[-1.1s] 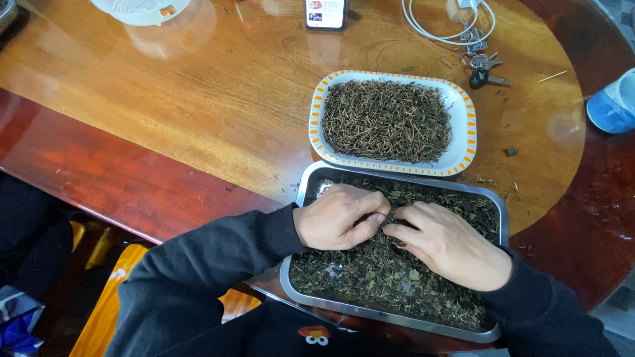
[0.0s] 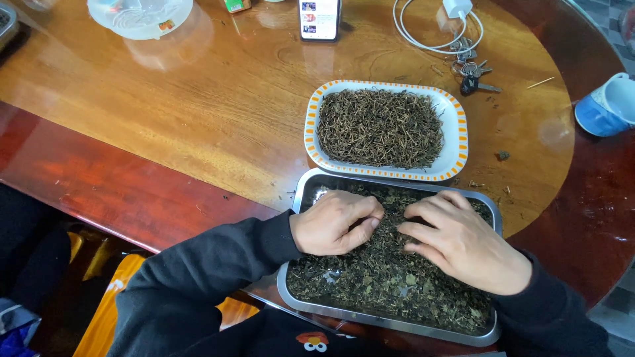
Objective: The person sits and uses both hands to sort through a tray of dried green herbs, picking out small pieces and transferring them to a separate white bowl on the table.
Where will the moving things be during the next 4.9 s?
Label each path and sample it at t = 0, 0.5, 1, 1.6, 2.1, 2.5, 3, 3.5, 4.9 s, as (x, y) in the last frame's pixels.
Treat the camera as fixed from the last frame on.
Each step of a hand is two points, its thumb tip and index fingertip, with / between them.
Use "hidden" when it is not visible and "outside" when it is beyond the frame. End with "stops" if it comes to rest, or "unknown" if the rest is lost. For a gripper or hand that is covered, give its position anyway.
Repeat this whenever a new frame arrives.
left hand: (375, 221)/(376, 221) (363, 213)/(365, 215) (369, 212)/(369, 215) (369, 209)/(367, 214) (368, 206)/(367, 212) (365, 202)/(366, 208) (364, 202)/(366, 208) (363, 205)/(364, 210) (359, 198)/(360, 205)
right hand: (406, 247)/(401, 232) (373, 278)/(355, 222) (360, 273)/(360, 234) (369, 251)/(377, 228) (394, 248)/(400, 242) (376, 302)/(352, 268) (376, 270)/(345, 257) (401, 246)/(379, 236) (405, 263)/(398, 263)

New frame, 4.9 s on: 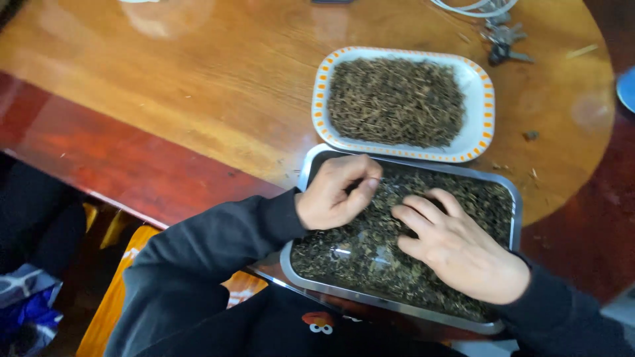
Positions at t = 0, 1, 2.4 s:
dried green herb leaves: (399, 248) (393, 243) (390, 237)
left hand: (373, 179)/(373, 186) (390, 190)/(384, 189) (314, 257)/(359, 181)
right hand: (418, 248)/(411, 247) (443, 153)/(436, 142) (408, 266)/(381, 205)

